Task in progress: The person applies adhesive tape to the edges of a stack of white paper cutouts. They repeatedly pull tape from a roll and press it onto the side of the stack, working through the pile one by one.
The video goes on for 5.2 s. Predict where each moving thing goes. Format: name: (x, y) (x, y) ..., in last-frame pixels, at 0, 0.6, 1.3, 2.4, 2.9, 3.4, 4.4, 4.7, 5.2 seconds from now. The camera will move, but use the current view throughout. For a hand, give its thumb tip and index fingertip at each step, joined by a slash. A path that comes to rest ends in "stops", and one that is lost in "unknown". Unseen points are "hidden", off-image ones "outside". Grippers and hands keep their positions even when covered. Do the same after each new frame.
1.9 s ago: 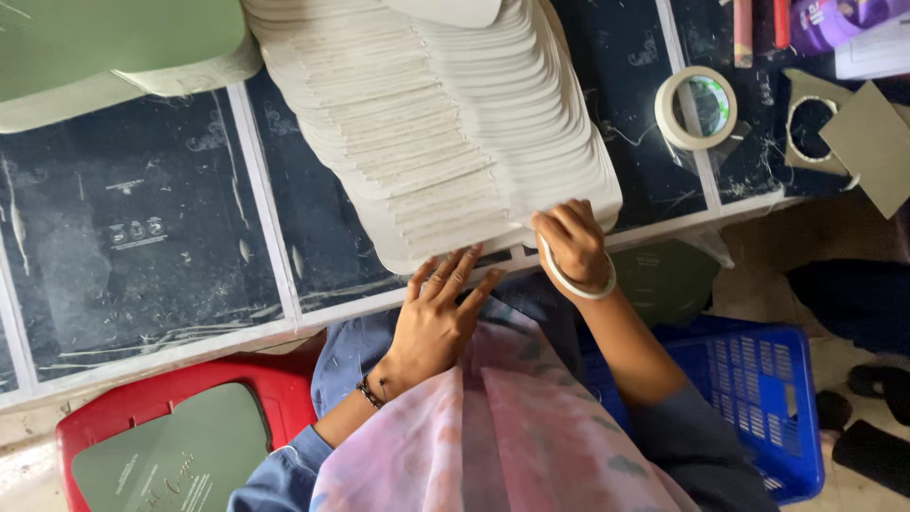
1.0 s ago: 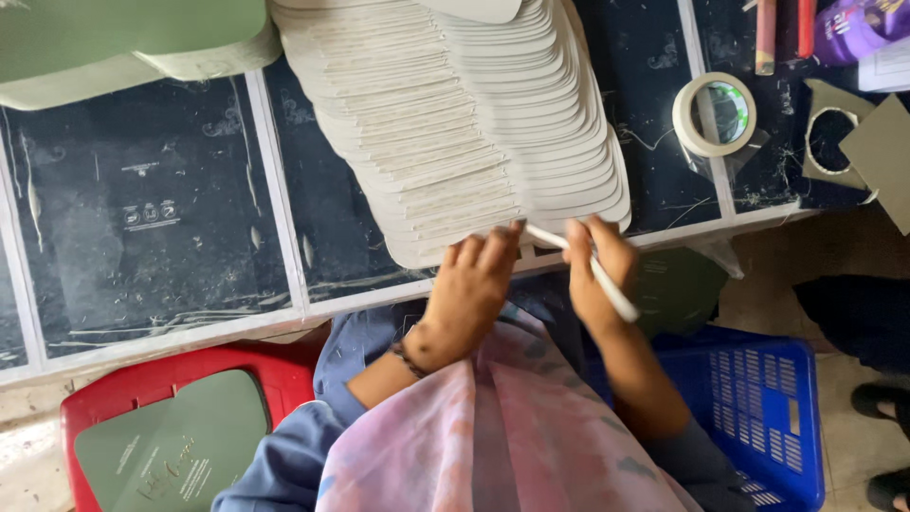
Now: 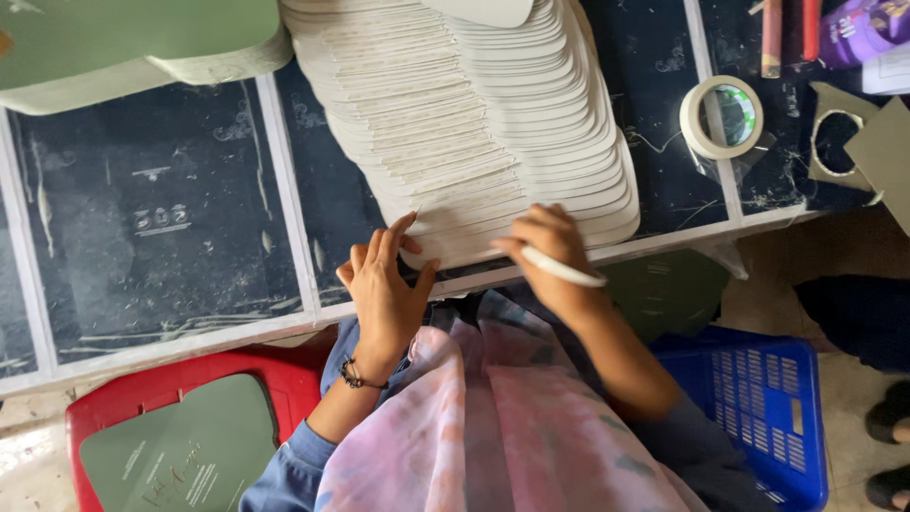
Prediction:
thin white tape roll: (563, 266) (602, 262) (607, 259) (540, 267) (545, 269) (605, 265) (614, 273) (607, 284) (560, 274)
left hand: (437, 272)/(414, 219) (512, 278)/(532, 247) (505, 296)/(519, 281) (403, 265)/(400, 213) (438, 272)/(406, 212) (477, 272)/(490, 250) (513, 275)/(519, 237) (517, 274)/(525, 230) (409, 260)/(407, 209)
right hand: (494, 242)/(520, 255) (526, 237)/(559, 242) (554, 223)/(550, 222) (469, 247)/(480, 267) (481, 249)/(504, 258) (528, 233)/(566, 242) (560, 222)/(554, 220) (564, 228)/(575, 243) (489, 252)/(495, 274)

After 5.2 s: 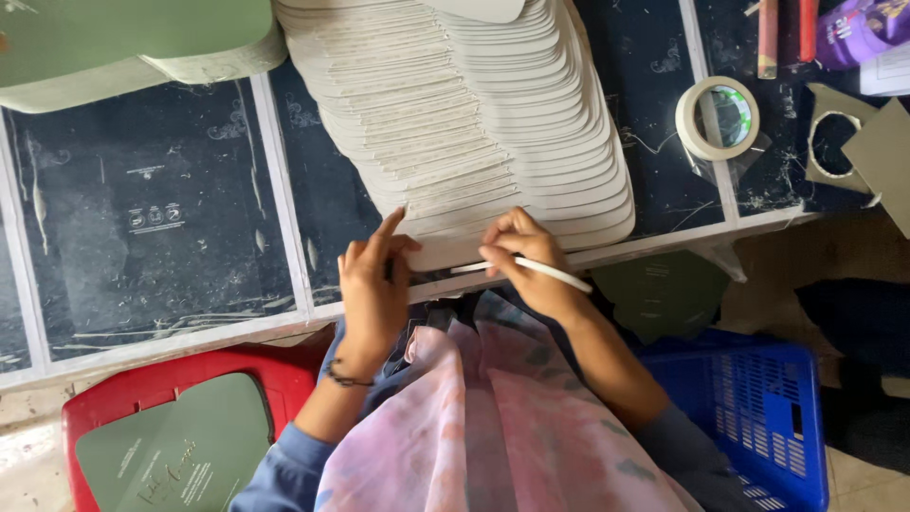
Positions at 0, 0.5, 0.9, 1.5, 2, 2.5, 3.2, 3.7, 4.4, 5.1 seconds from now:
thin white tape roll: (553, 274) (523, 277) (607, 248) (602, 275) (604, 263) (592, 303) (535, 263) (605, 250) (608, 273) (608, 276)
left hand: (403, 259)/(401, 209) (430, 270)/(400, 205) (432, 271)/(407, 215) (485, 296)/(511, 261) (499, 288)/(513, 259) (503, 267)/(518, 228) (413, 267)/(400, 217) (433, 272)/(411, 216) (495, 297)/(519, 269) (511, 279)/(516, 230)
right hand: (482, 252)/(489, 275) (459, 247)/(481, 261) (529, 235)/(559, 243) (563, 235)/(559, 245) (542, 232)/(546, 231) (557, 251)/(563, 271) (459, 246)/(473, 270) (533, 230)/(557, 244) (563, 232)/(563, 239) (555, 222)/(555, 201)

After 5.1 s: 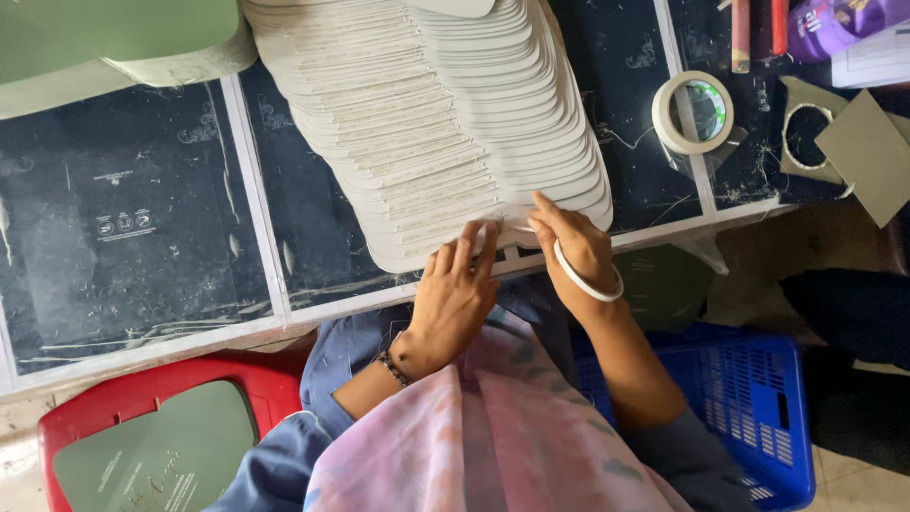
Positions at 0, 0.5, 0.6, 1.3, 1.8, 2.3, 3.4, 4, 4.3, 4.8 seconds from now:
thin white tape roll: (587, 272) (587, 277) (564, 264) (515, 273) (584, 246) (572, 276) (568, 263) (504, 275) (581, 240) (578, 255)
left hand: (492, 277)/(494, 228) (483, 275)/(490, 233) (427, 261)/(439, 227) (413, 273)/(378, 206) (446, 272)/(459, 244) (463, 296)/(487, 270) (437, 266)/(448, 225) (408, 271)/(379, 207) (413, 272)/(385, 216) (489, 289)/(512, 259)
right hand: (533, 218)/(533, 197) (540, 228)/(541, 252) (493, 244)/(501, 265) (453, 246)/(475, 258) (502, 233)/(539, 238) (534, 230)/(530, 241) (498, 240)/(506, 259) (438, 249)/(462, 265) (509, 229)/(534, 239) (510, 252)/(532, 238)

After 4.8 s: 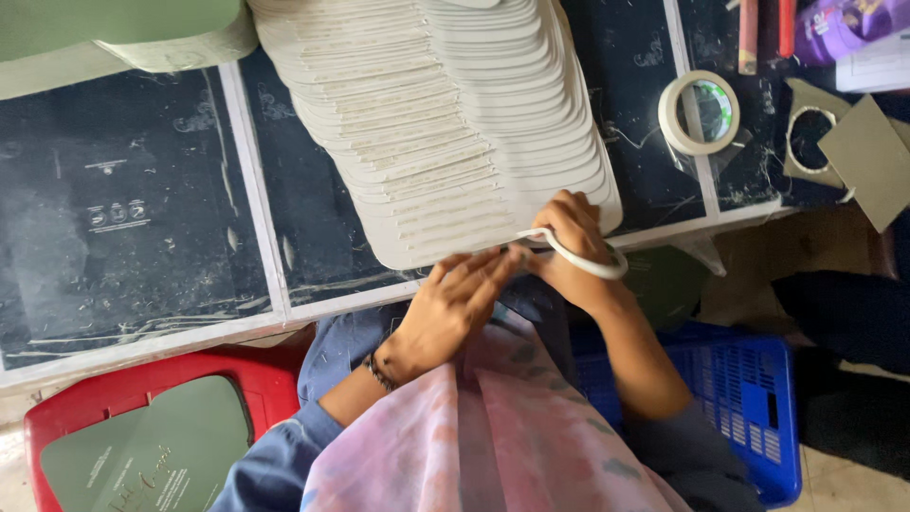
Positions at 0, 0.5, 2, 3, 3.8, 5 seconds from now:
thin white tape roll: (586, 255) (577, 262) (506, 267) (585, 262) (590, 258) (512, 262)
left hand: (496, 287)/(521, 257) (473, 297)/(502, 267) (411, 265)/(395, 212) (490, 287)/(515, 257) (478, 288)/(504, 259) (383, 263)/(373, 208)
right hand: (516, 250)/(540, 237) (539, 216)/(532, 217) (433, 244)/(451, 268) (508, 245)/(544, 236) (523, 230)/(530, 223) (441, 241)/(454, 266)

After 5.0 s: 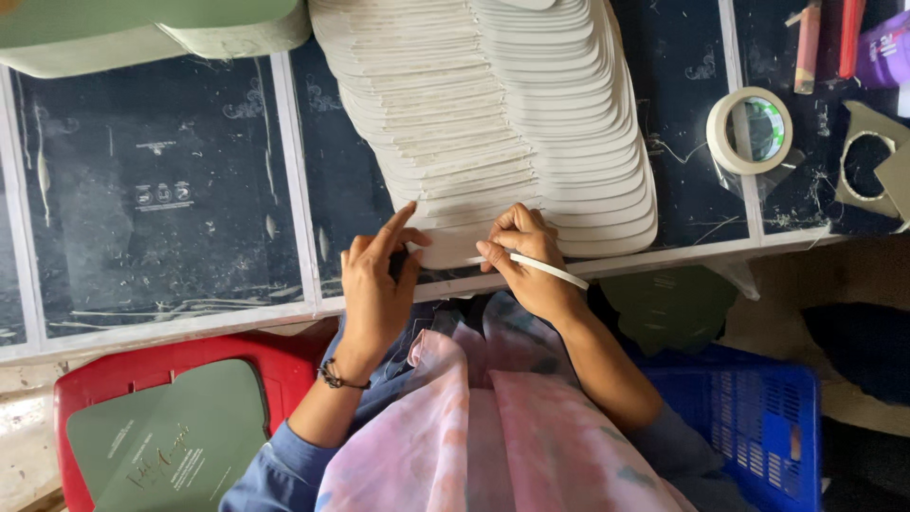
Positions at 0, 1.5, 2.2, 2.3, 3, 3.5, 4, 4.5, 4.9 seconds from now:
thin white tape roll: (549, 270) (616, 286) (624, 287) (618, 294) (544, 273) (606, 260) (620, 267) (616, 284) (632, 273)
left hand: (417, 261)/(413, 205) (498, 299)/(531, 271) (525, 274)/(540, 235) (525, 269)/(542, 233) (416, 265)/(415, 208) (444, 274)/(420, 207) (523, 279)/(542, 245) (495, 304)/(529, 275) (520, 288)/(536, 258)
right hand: (478, 243)/(488, 270) (575, 234)/(570, 244) (587, 227)/(593, 231) (583, 235)/(588, 253) (475, 246)/(486, 271) (533, 234)/(556, 252) (543, 240)/(573, 248) (579, 231)/(573, 240) (572, 229)/(565, 228)

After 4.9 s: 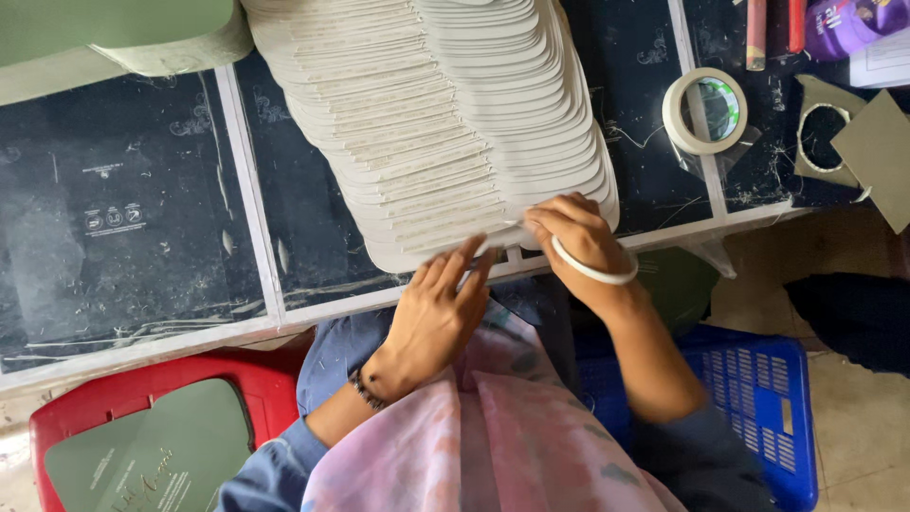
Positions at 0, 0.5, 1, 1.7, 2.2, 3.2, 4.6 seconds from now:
thin white tape roll: (593, 260) (585, 284) (521, 269) (592, 244) (578, 265) (580, 276) (539, 267)
left hand: (483, 283)/(496, 252) (495, 255)/(503, 224) (380, 258)/(375, 210) (414, 273)/(389, 208) (490, 278)/(503, 241) (475, 294)/(494, 261) (374, 261)/(374, 211)
right hand: (531, 220)/(524, 220) (545, 229)/(554, 250) (451, 251)/(462, 271) (519, 225)/(542, 239) (504, 236)/(539, 237) (536, 220)/(533, 232) (465, 248)/(460, 253)

